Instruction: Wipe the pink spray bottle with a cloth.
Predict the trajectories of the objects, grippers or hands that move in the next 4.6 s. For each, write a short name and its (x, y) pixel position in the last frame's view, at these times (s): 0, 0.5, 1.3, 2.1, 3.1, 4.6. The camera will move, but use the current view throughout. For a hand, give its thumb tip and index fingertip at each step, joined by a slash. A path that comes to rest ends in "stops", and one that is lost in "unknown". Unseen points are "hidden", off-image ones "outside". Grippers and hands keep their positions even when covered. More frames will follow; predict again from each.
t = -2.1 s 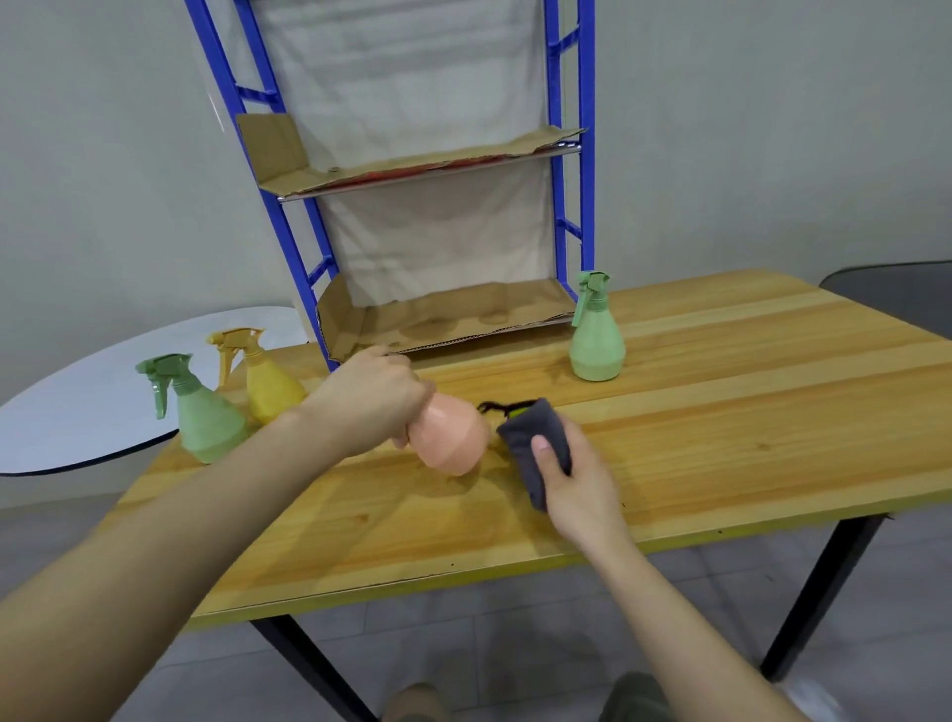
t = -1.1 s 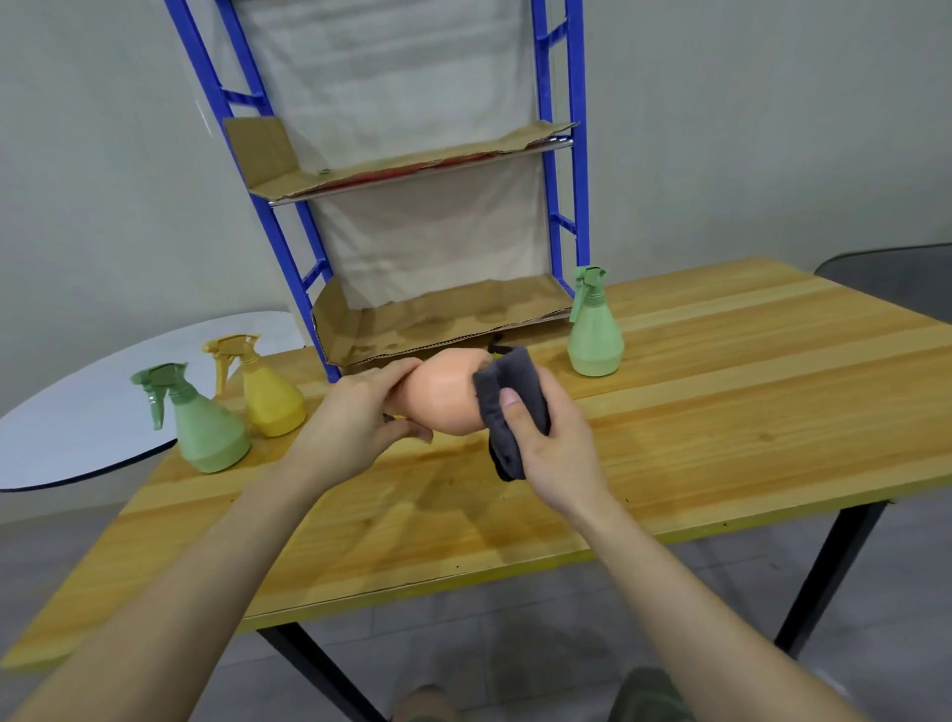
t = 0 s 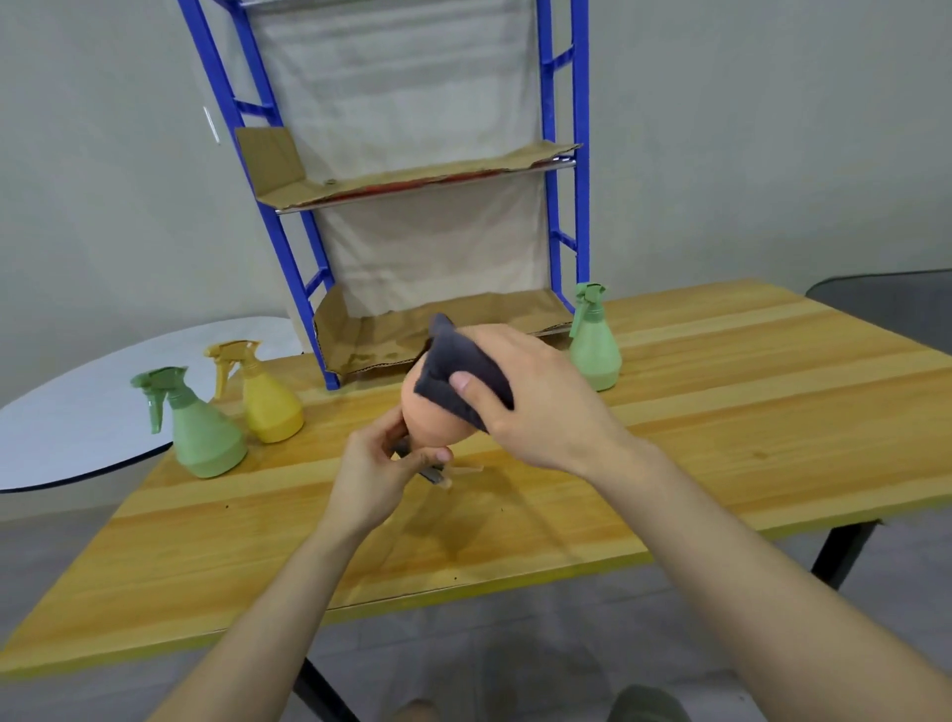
pink spray bottle: (428, 412) (405, 385) (450, 403) (503, 434) (506, 427) (539, 426)
dark grey cloth: (460, 372) (449, 348) (543, 397) (594, 403) (536, 356) (654, 342)
left hand: (448, 455)/(437, 419) (428, 430)/(415, 405) (419, 412)/(423, 378) (479, 407)/(492, 391) (455, 397)/(463, 409) (532, 372)/(525, 359)
right hand: (461, 381)/(457, 348) (449, 348)/(463, 340) (545, 380)/(549, 371) (601, 385)/(599, 383) (530, 359)/(530, 331) (660, 331)/(662, 323)

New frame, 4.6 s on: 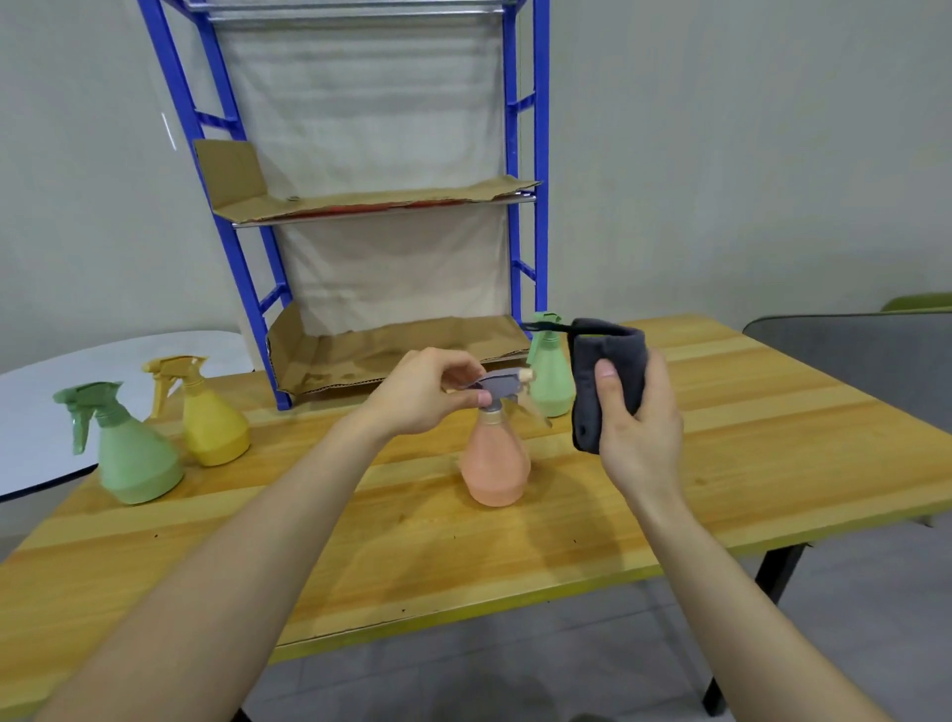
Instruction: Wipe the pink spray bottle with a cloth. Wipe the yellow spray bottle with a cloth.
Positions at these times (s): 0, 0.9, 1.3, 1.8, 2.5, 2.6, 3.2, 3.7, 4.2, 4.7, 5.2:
pink spray bottle: (494, 451) (419, 407) (259, 426) (351, 443) (402, 486) (402, 487) (408, 436) (497, 387) (486, 377) stops
yellow spray bottle: (210, 418) (210, 418) (210, 418) (210, 418) (210, 418) (210, 418) (210, 418) (210, 418) (210, 418) (213, 430) (309, 452)
dark grey cloth: (604, 372) (535, 473) (328, 498) (457, 504) (472, 410) (449, 433) (524, 477) (522, 477) (440, 462) (349, 487) (363, 495)
left hand: (488, 397)/(482, 384) (395, 356)/(387, 355) (235, 372)/(227, 373) (325, 387)/(318, 386) (370, 425)/(367, 419) (372, 426)/(369, 421) (395, 376)/(386, 378) (489, 336)/(474, 339) (315, 357)/(313, 370) (191, 368)/(175, 372) (291, 390)/(280, 392)
right hand: (609, 362)/(611, 354) (531, 486)/(545, 464) (322, 514)/(335, 486) (454, 500)/(462, 487) (473, 395)/(481, 400) (447, 420)/(463, 410) (520, 482)/(533, 458) (523, 495)/(537, 491) (439, 460)/(447, 445) (346, 491)/(359, 463) (359, 498)/(367, 474)

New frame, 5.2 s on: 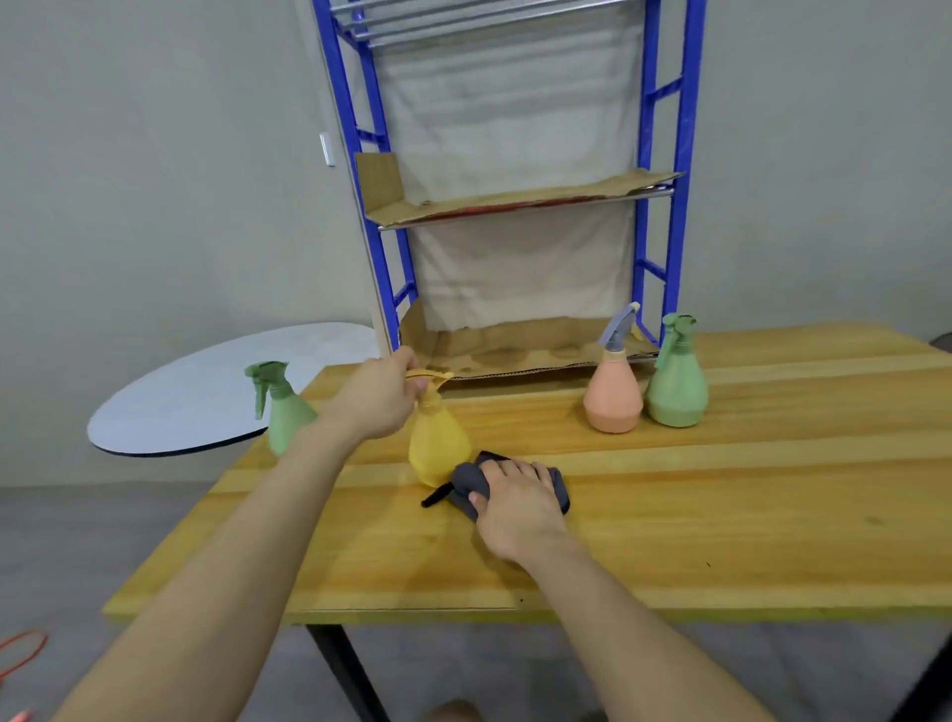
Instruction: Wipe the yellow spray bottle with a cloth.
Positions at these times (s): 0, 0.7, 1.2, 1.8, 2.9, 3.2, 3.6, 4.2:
yellow spray bottle: (437, 438) (568, 512) (540, 486) (557, 430) (557, 435) (574, 463) (540, 455) (520, 446)
dark grey cloth: (479, 484) (590, 473) (558, 451) (577, 399) (570, 403) (569, 415) (565, 410) (576, 431)
left hand: (422, 378)/(413, 380) (527, 439)/(538, 434) (485, 445)/(496, 437) (534, 441)/(542, 425) (522, 451)/(531, 431) (527, 482)/(548, 465) (492, 450)/(496, 430) (474, 414)/(484, 393)
right hand: (476, 486)/(483, 465) (588, 473)/(584, 429) (548, 452)/(547, 415) (570, 398)/(581, 398) (564, 395)/(563, 385) (554, 411)/(557, 405) (560, 399)/(561, 404) (575, 426)/(576, 410)

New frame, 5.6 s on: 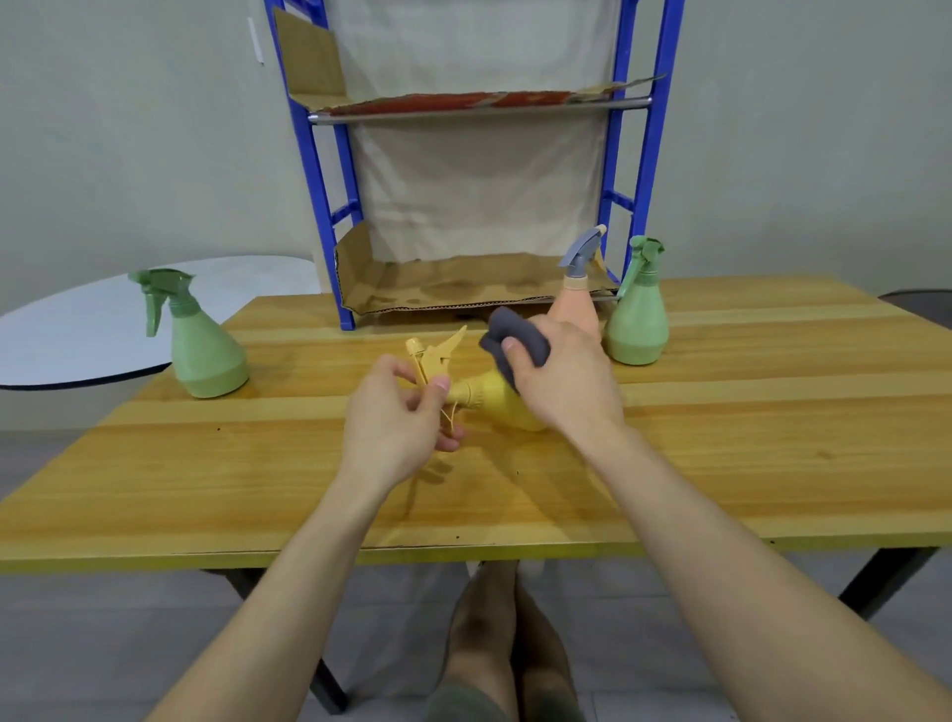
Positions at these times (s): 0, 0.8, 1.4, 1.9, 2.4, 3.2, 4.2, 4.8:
yellow spray bottle: (498, 399) (444, 399) (515, 349) (495, 332) (504, 373) (508, 398) (465, 400) (452, 397)
dark grey cloth: (513, 341) (486, 392) (589, 347) (584, 308) (556, 313) (581, 414) (556, 385) (575, 395)
left hand: (441, 372)/(425, 380) (426, 403)/(425, 407) (448, 404)/(436, 386) (506, 407)/(473, 369) (457, 416)/(455, 365) (470, 381)/(463, 329) (472, 354)/(457, 323) (471, 349)/(430, 336)
right hand: (512, 339)/(522, 342) (485, 411)/(491, 360) (602, 319)/(593, 308) (598, 286)/(587, 259) (556, 281)/(560, 295) (564, 423)/(579, 402) (557, 353)/(558, 356) (557, 388)/(584, 360)

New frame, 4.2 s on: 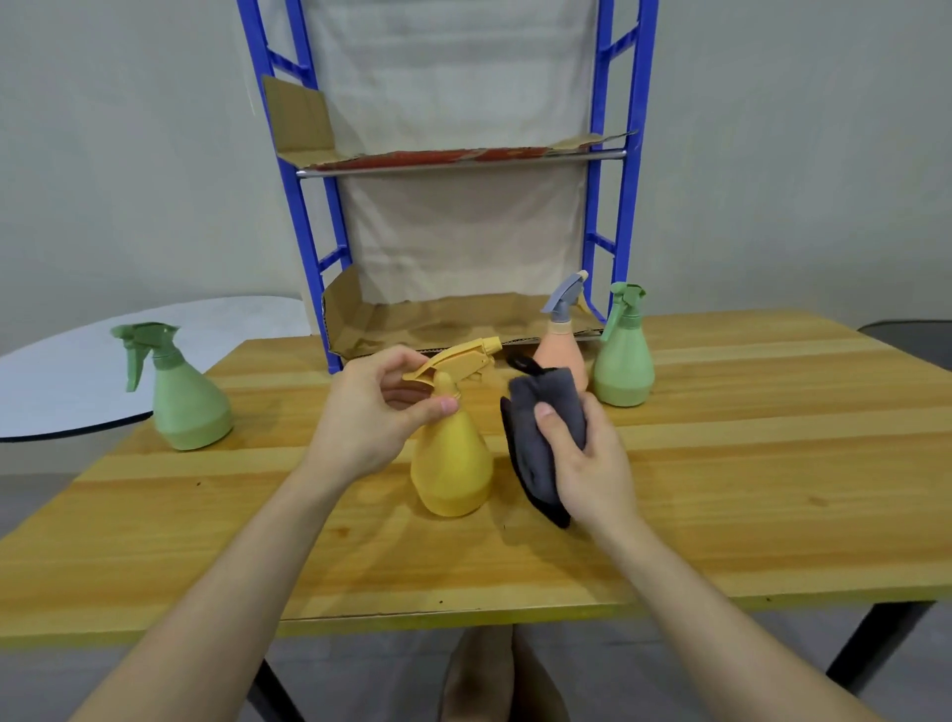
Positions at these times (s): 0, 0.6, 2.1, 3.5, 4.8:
yellow spray bottle: (449, 453) (430, 448) (463, 455) (433, 430) (481, 344)
dark grey cloth: (541, 435) (562, 443) (459, 357) (493, 434) (549, 444)
left hand: (456, 406)/(440, 374) (455, 400)/(414, 387) (416, 402)/(418, 411) (415, 398)/(424, 391) (449, 310)/(450, 308)
right hand: (541, 402)/(543, 405) (543, 436)/(570, 406) (430, 387)/(446, 339) (479, 412)/(502, 400) (539, 436)/(554, 441)

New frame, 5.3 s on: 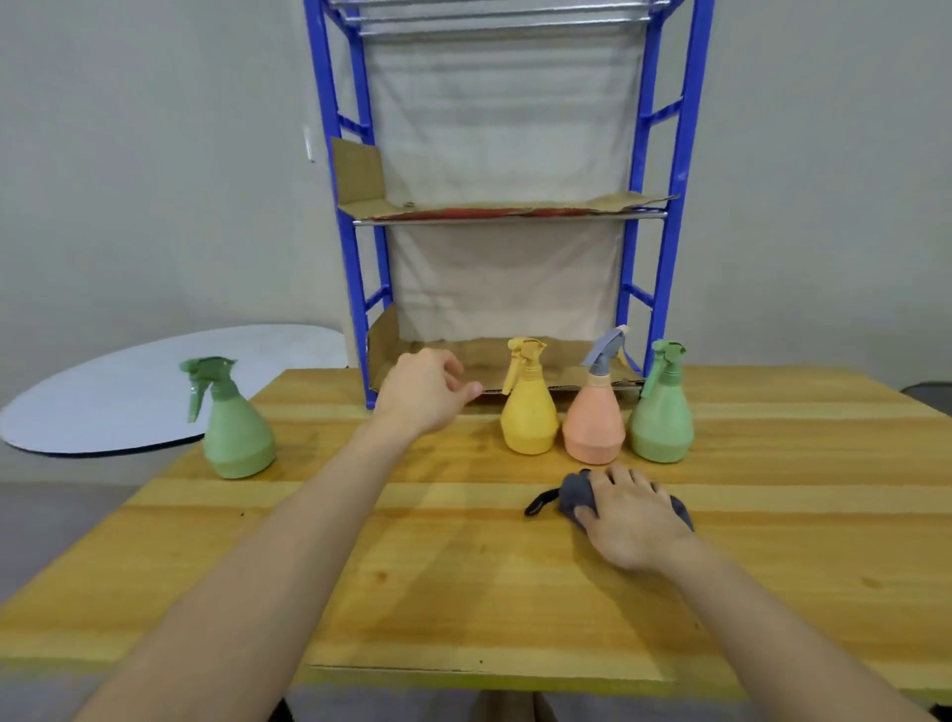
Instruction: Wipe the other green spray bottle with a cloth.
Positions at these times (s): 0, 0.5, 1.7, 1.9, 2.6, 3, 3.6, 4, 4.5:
green spray bottle: (234, 429) (234, 429) (443, 452) (436, 451) (479, 494) (455, 463) (441, 478) (483, 495) (485, 491)
dark grey cloth: (585, 496) (369, 504) (488, 534) (484, 518) (533, 468) (511, 490) (495, 488) (495, 469) (522, 462)
left hand: (482, 384)/(461, 371) (240, 321)/(219, 321) (425, 385)/(415, 385) (415, 386)/(405, 386) (426, 428)/(436, 423) (442, 466)/(453, 458) (427, 487)/(435, 469) (431, 473)/(443, 451) (417, 474)/(427, 447)
right hand: (581, 501)/(591, 481) (359, 499)/(381, 479) (505, 586)/(503, 528) (519, 537)/(509, 531) (533, 363)/(537, 378) (513, 363)/(538, 383) (496, 484)/(506, 435) (474, 471)/(479, 439) (506, 438)/(511, 442)

